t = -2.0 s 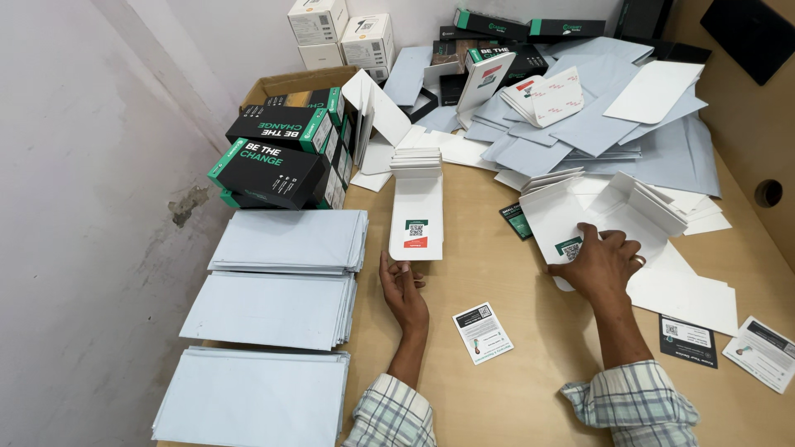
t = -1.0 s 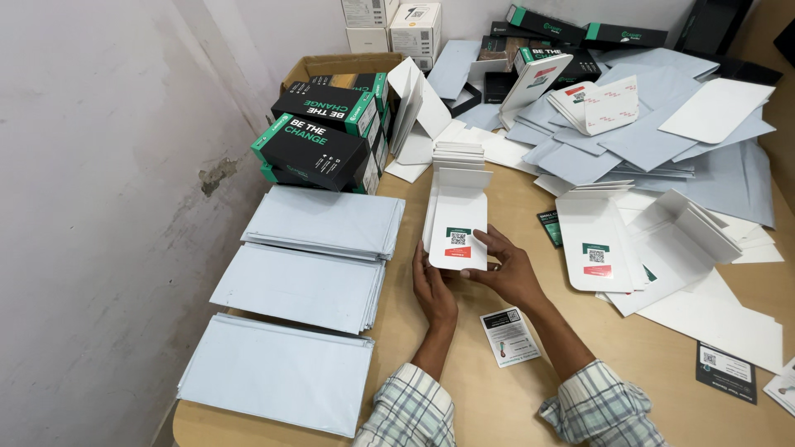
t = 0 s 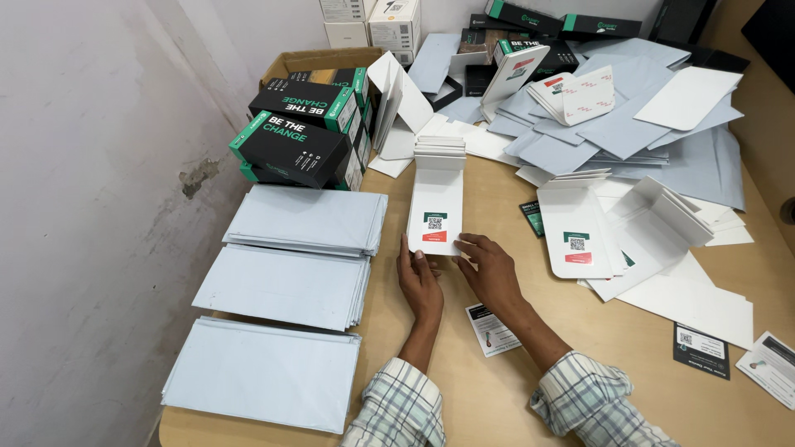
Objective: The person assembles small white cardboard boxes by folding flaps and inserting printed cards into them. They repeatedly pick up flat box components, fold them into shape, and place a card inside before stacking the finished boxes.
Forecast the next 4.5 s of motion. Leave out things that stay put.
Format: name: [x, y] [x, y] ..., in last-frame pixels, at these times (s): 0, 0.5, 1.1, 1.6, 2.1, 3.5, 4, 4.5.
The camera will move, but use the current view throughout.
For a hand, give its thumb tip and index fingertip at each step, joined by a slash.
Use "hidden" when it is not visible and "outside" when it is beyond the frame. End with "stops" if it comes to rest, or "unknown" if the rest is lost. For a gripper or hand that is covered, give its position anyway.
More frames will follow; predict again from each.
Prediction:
white folded card with QR sticker: [574, 228] [572, 228] [542, 246] [501, 229] [437, 227] [435, 209] stops
left hand: [420, 252]/[406, 235] [419, 253]/[399, 239] [421, 254]/[405, 239] [415, 254]/[406, 237] [402, 256]/[402, 238] [421, 255]/[391, 242] [421, 255]/[396, 242] [421, 254]/[401, 241]
right hand: [455, 260]/[457, 244] [535, 261]/[571, 229] [533, 280]/[569, 232] [523, 235]/[514, 227] [441, 277]/[455, 231] [554, 260]/[594, 230] [552, 264]/[589, 225] [566, 255]/[617, 219]

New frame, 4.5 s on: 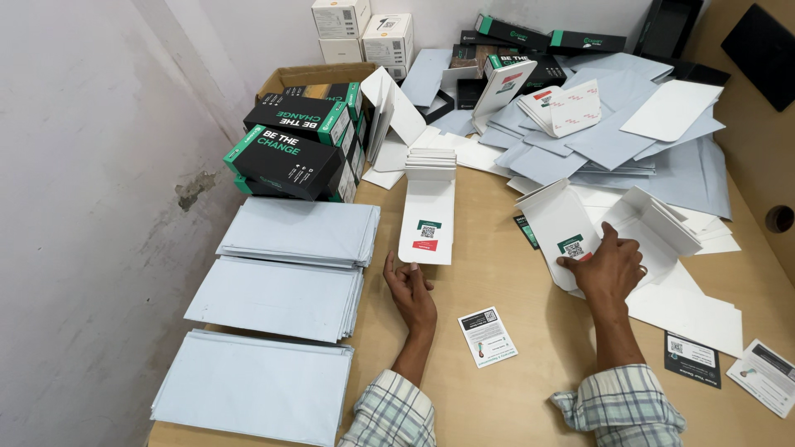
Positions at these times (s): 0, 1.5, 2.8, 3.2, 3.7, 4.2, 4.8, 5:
white folded card with QR sticker: [564, 235] [559, 237] [422, 232] [421, 223] stops
left hand: [415, 264]/[394, 251] [413, 264]/[394, 249] [391, 265]/[394, 247] [388, 266]/[397, 247] [402, 264]/[398, 249] stops
right hand: [558, 263]/[606, 227] [567, 260]/[594, 231] [432, 284]/[452, 233] [427, 272]/[445, 235] [457, 264]/[472, 242] [532, 273]/[569, 242] [526, 268]/[564, 227] [529, 249]/[541, 234]

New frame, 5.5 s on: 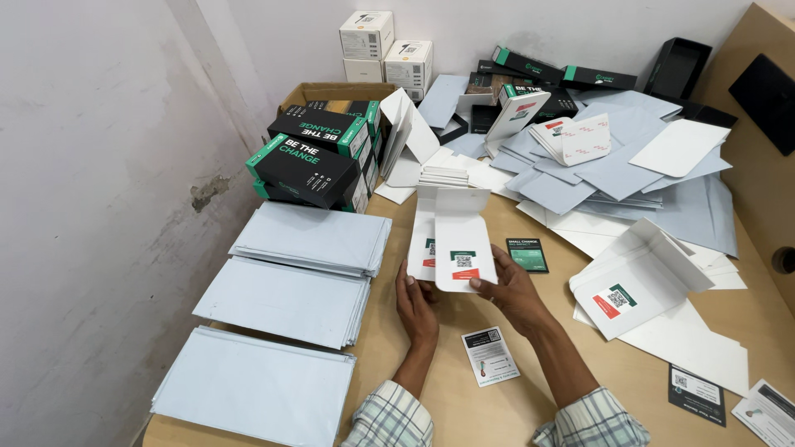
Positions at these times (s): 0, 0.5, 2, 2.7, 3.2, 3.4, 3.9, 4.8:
white folded card with QR sticker: [462, 243] [435, 244] stops
white folded card with QR sticker: [634, 281] [634, 281] [639, 281] [637, 280] [635, 284] [631, 288] [583, 279] [544, 270]
right hand: [471, 283]/[478, 245] [445, 297]/[454, 259] [564, 296]/[593, 271] [569, 289]/[624, 266] [563, 306]/[599, 259] [576, 296]/[640, 271] [550, 314]/[584, 258] [559, 264]/[574, 236]

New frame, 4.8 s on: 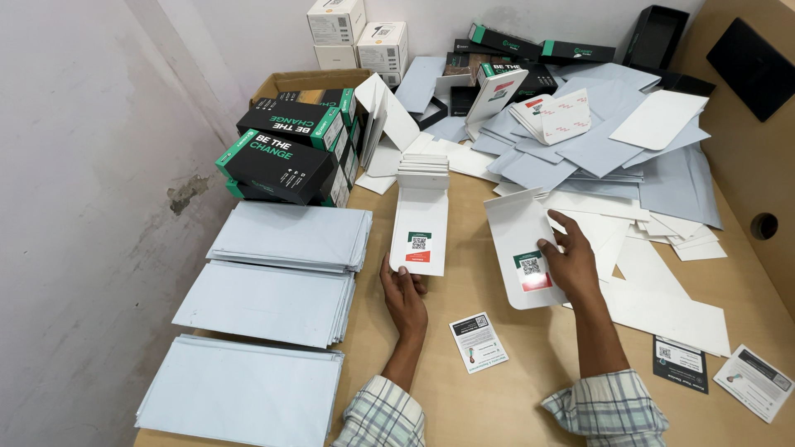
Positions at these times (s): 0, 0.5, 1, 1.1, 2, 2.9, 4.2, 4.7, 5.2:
white folded card with QR sticker: [525, 251] [455, 252] [432, 249] [431, 248] [419, 231] stops
white folded card with QR sticker: hidden [525, 246] [525, 246] [525, 246] [521, 244] [529, 246] [531, 257] [524, 247] [450, 245]
right hand: [540, 244]/[553, 214] [476, 254]/[477, 230] [445, 314]/[453, 244] [441, 308]/[449, 244] [490, 265]/[520, 234] [515, 280]/[546, 236] [539, 258]/[559, 240] [550, 236]/[552, 237] [478, 250]/[477, 231]

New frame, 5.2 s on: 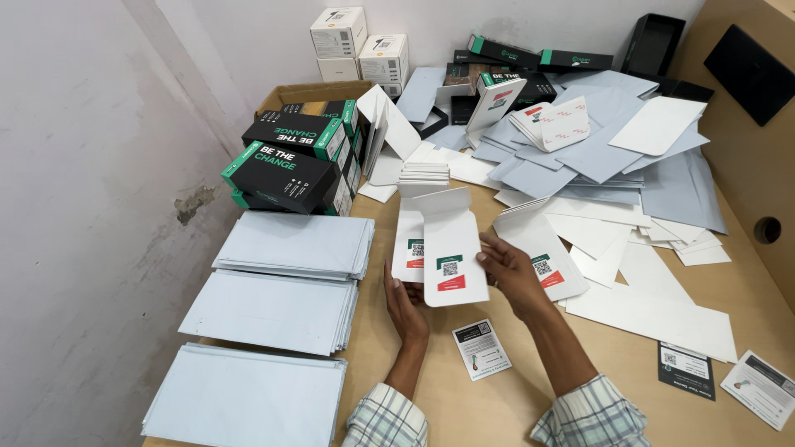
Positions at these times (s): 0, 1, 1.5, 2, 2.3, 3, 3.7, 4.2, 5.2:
white folded card with QR sticker: [451, 251] [421, 237] [420, 240] [420, 240] [420, 240] [420, 240] [420, 240] [420, 240] hidden
white folded card with QR sticker: [537, 251] [537, 251] [532, 250] [531, 249] [533, 249] [538, 253] [525, 248] [438, 250] [419, 240]
right hand: [479, 255]/[478, 237] [434, 293]/[442, 249] [511, 286]/[549, 248] [518, 287]/[554, 244] [529, 281]/[566, 250] [558, 263]/[572, 249] [556, 246]/[550, 243] [459, 274]/[463, 246] [462, 270]/[479, 242]

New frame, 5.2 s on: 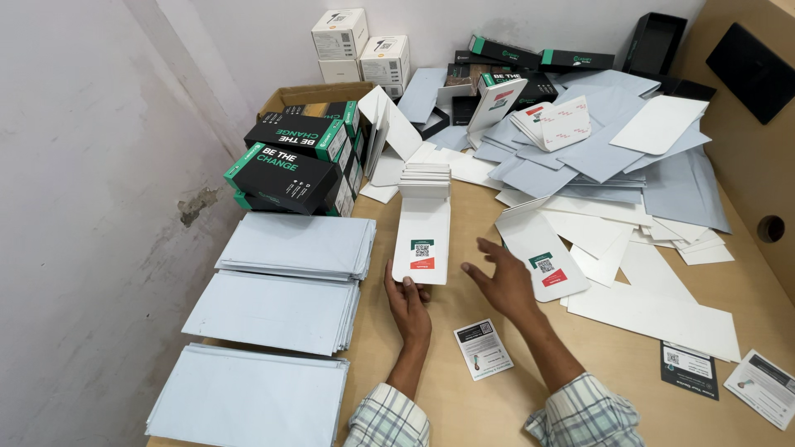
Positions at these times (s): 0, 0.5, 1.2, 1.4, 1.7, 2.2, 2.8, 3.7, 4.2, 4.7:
white folded card with QR sticker: [539, 251] [533, 249] [535, 247] [534, 247] [533, 248] [524, 253] [453, 239] [422, 240] stops
right hand: [464, 269]/[481, 241] [521, 286]/[557, 245] [524, 283]/[560, 241] [524, 283]/[563, 244] [525, 284]/[564, 241] [530, 266]/[551, 235] [470, 287]/[477, 241] [440, 290]/[452, 255] [515, 282]/[547, 247] [520, 279]/[554, 237]

